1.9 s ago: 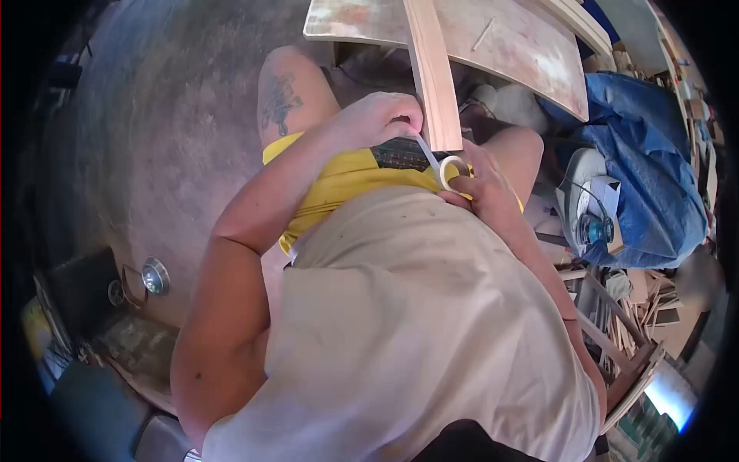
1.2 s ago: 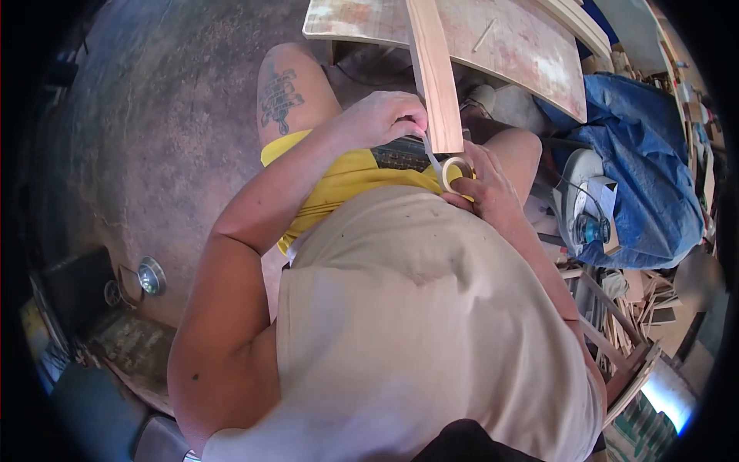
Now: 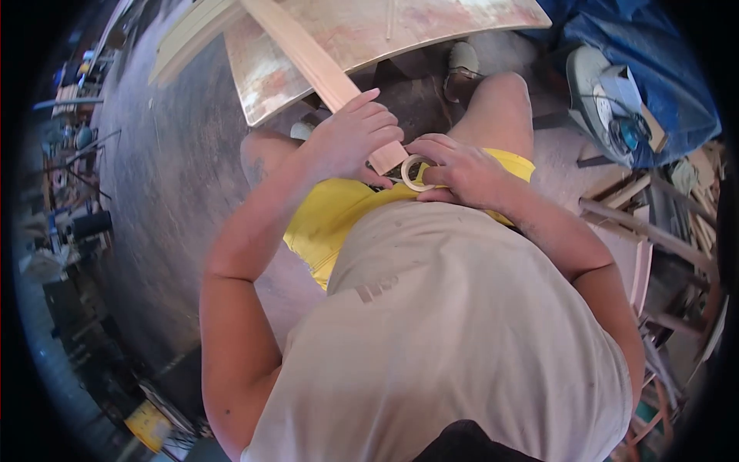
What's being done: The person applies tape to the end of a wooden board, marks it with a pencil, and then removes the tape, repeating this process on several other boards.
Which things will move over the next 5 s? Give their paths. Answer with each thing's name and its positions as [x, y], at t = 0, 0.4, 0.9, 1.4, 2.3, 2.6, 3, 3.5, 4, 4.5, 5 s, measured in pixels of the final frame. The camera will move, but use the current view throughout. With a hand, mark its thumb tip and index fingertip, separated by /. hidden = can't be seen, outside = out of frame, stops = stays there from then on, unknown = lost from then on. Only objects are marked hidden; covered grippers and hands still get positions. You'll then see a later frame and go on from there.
long wooden board: [306, 58] [318, 44] [327, 41] [307, 35] [267, 23] [271, 17] [280, 23] [298, 36] [303, 36] [303, 37] [309, 45]
roll of masking tape: [418, 172] [426, 143] [424, 134] [412, 131] [418, 128] [409, 114] [416, 126] [413, 18] [423, 12] stops
left hand: [388, 184]/[399, 136] [391, 176]/[400, 138] [391, 177]/[404, 135] [412, 165]/[399, 139] [397, 139]/[389, 142] [404, 138]/[396, 139] [400, 141]/[395, 143] [403, 146]/[394, 142] [402, 153]/[394, 140] [404, 157]/[400, 138] [381, 120]/[340, 76]
right hand: [425, 199]/[438, 182] [435, 170]/[441, 154] [433, 158]/[443, 147] [416, 152]/[423, 137] [415, 138]/[402, 119] [414, 134]/[410, 125] [410, 135]/[405, 135] [406, 15]/[406, 11] [419, 124]/[398, 112] [399, 147]/[390, 148] [394, 143]/[390, 146]

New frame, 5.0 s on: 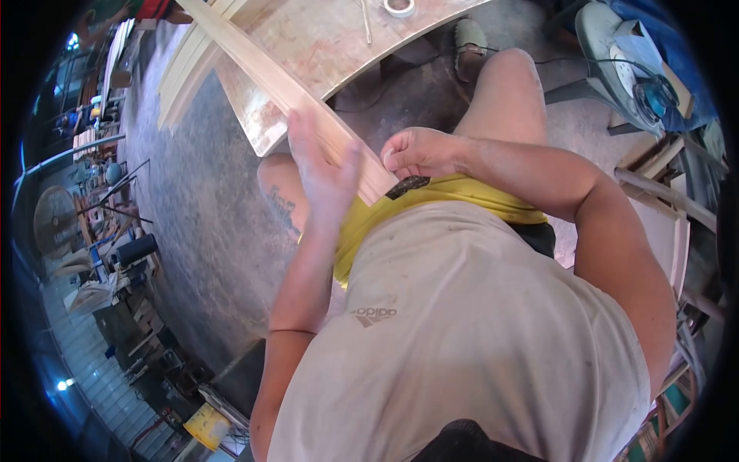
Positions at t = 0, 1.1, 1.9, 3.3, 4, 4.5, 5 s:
long wooden board: [277, 87] [252, 81] [227, 102] [202, 122] [199, 127] stops
wooden pencil: [366, 21] [366, 21] outside [385, 257] [376, 253] [379, 255] [369, 260]
left hand: [367, 145]/[315, 111] [330, 142]/[328, 134] [263, 171]/[304, 112] [222, 202]/[251, 100] [218, 197]/[246, 109] [218, 196]/[248, 113] [220, 199]/[248, 120]
right hand: [387, 165]/[385, 167] [348, 144]/[355, 145] outside [303, 217]/[287, 237] [278, 227]/[281, 227] [294, 214]/[282, 234] [279, 228]/[280, 236]

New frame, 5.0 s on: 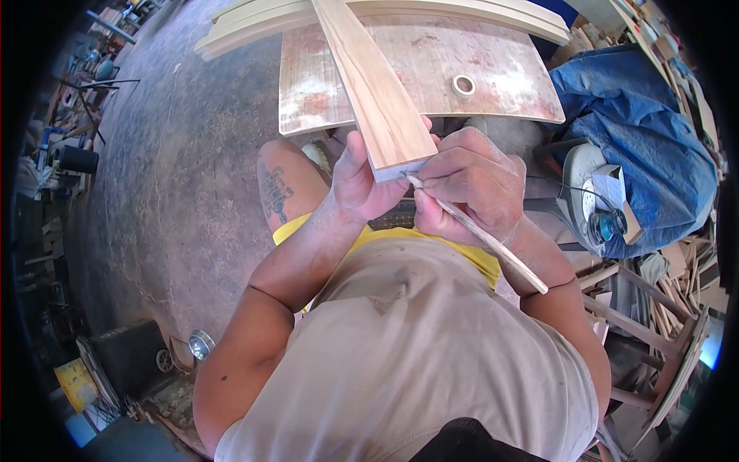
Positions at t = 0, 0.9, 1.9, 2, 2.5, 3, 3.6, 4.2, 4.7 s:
long wooden board: [364, 72] [364, 78] [369, 42] [375, 39] [372, 82] [326, 69] [278, 71] [303, 57] [318, 37]
wooden pencil: [478, 233] [526, 148] [483, 150] [517, 169] [563, 152] hidden hidden [335, 30] [349, 31]
left hand: [325, 134]/[407, 99] [345, 152]/[404, 111] [350, 27]/[366, 31] [345, 19]/[358, 20] [265, 100]/[277, 92] [285, 172]/[273, 147] [272, 270]/[267, 263] [304, 141]/[306, 154] [342, 127]/[336, 137]
right hand: [412, 185]/[434, 188] [485, 101]/[464, 100] [439, 163]/[433, 152] [475, 190]/[468, 175] [543, 111]/[544, 108] [354, 39]/[347, 42] [291, 33]/[289, 38] [306, 35]/[304, 40] [330, 33]/[327, 39]

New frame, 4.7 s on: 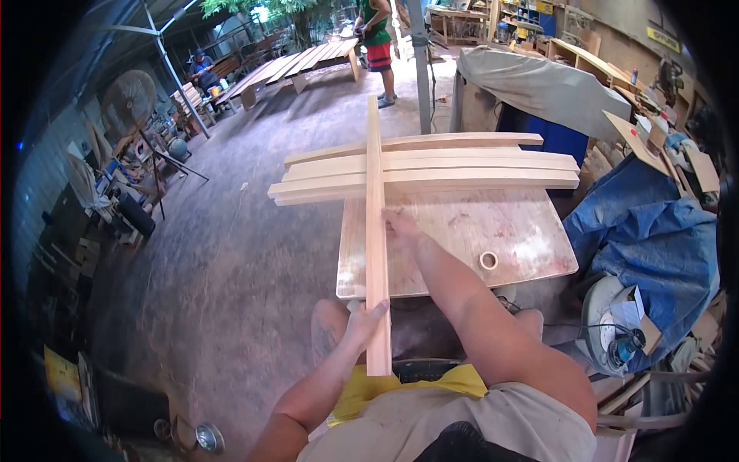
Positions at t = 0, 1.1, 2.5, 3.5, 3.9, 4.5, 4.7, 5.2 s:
long wooden board: [375, 225] [380, 249] [365, 234] [365, 234] [395, 263] [438, 269] [437, 276] [437, 296]
roll of masking tape: [488, 261] [488, 259] [403, 336] [425, 344] [458, 364] [482, 365] [476, 369] [470, 370]
wooden pencil: [398, 213] [435, 219] stops
left hand: [388, 303]/[383, 307] [361, 306]/[360, 299] [387, 328]/[387, 324] [365, 311]/[351, 295] [402, 315]/[427, 314] [461, 312]/[477, 313] [467, 324]/[476, 333] [458, 361]/[459, 358]
right hand: [383, 212]/[380, 216] [480, 270]/[487, 255] [401, 343]/[403, 328] [421, 344]/[419, 342] [456, 362]/[454, 360] [472, 361]/[477, 359] [466, 369]/[474, 361] [457, 376]/[465, 364]

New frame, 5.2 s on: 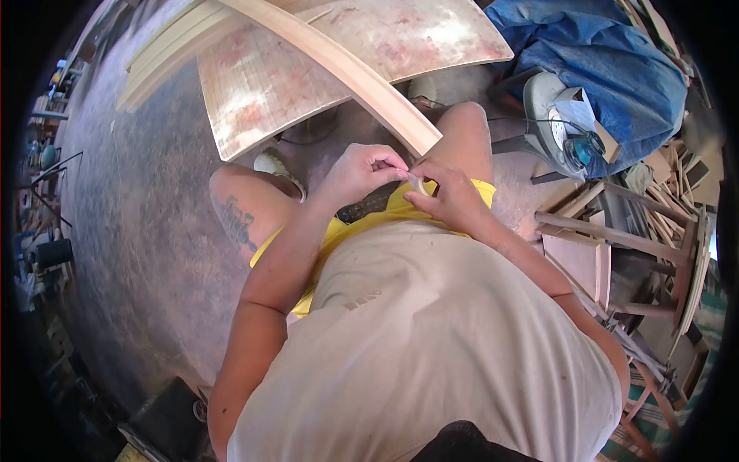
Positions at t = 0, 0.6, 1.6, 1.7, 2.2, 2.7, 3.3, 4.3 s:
long wooden board: [330, 58] [330, 58] [330, 58] [330, 58] [330, 58] [330, 58] [330, 58] [343, 69]
roll of masking tape: [423, 185] [426, 181] [429, 176] [432, 174] [442, 161] [444, 162] [446, 162] [439, 170]
left hand: [401, 177]/[400, 173] [394, 152]/[396, 147] [400, 144]/[399, 141] [400, 143]/[398, 140] [406, 136]/[403, 133] [408, 137]/[405, 131] [408, 138]/[404, 132] [406, 167]/[436, 125]
right hand: [409, 198]/[412, 178] [412, 195]/[424, 166] [418, 186]/[428, 158] [420, 186]/[430, 157] [431, 175]/[438, 145] [433, 177]/[438, 150] [435, 176]/[439, 148] [427, 182]/[433, 154]

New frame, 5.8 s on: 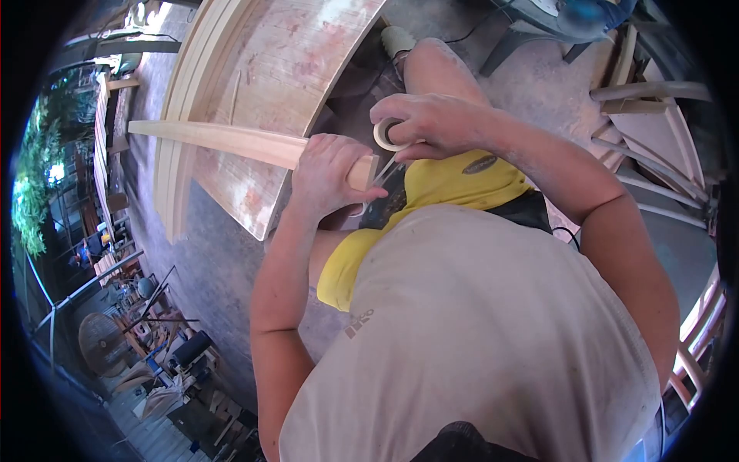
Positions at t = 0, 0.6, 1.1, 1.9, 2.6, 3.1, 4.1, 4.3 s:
long wooden board: [248, 143] [248, 143] [244, 148] [211, 184] [188, 184] [182, 181] stops
roll of masking tape: [391, 133] [374, 130] [363, 143] [320, 207] [329, 219] [337, 214] [248, 80] [232, 87]
left hand: [382, 191]/[366, 152] [382, 204]/[366, 159] [375, 186]/[361, 173] [345, 224]/[338, 223] [342, 228]/[340, 232] stops
right hand: [404, 162]/[414, 142] [390, 160]/[393, 140] [379, 173]/[378, 152] [351, 216]/[334, 199] [345, 219]/[333, 217] [341, 219]/[336, 215] [261, 95]/[242, 83] [259, 109]/[237, 97]

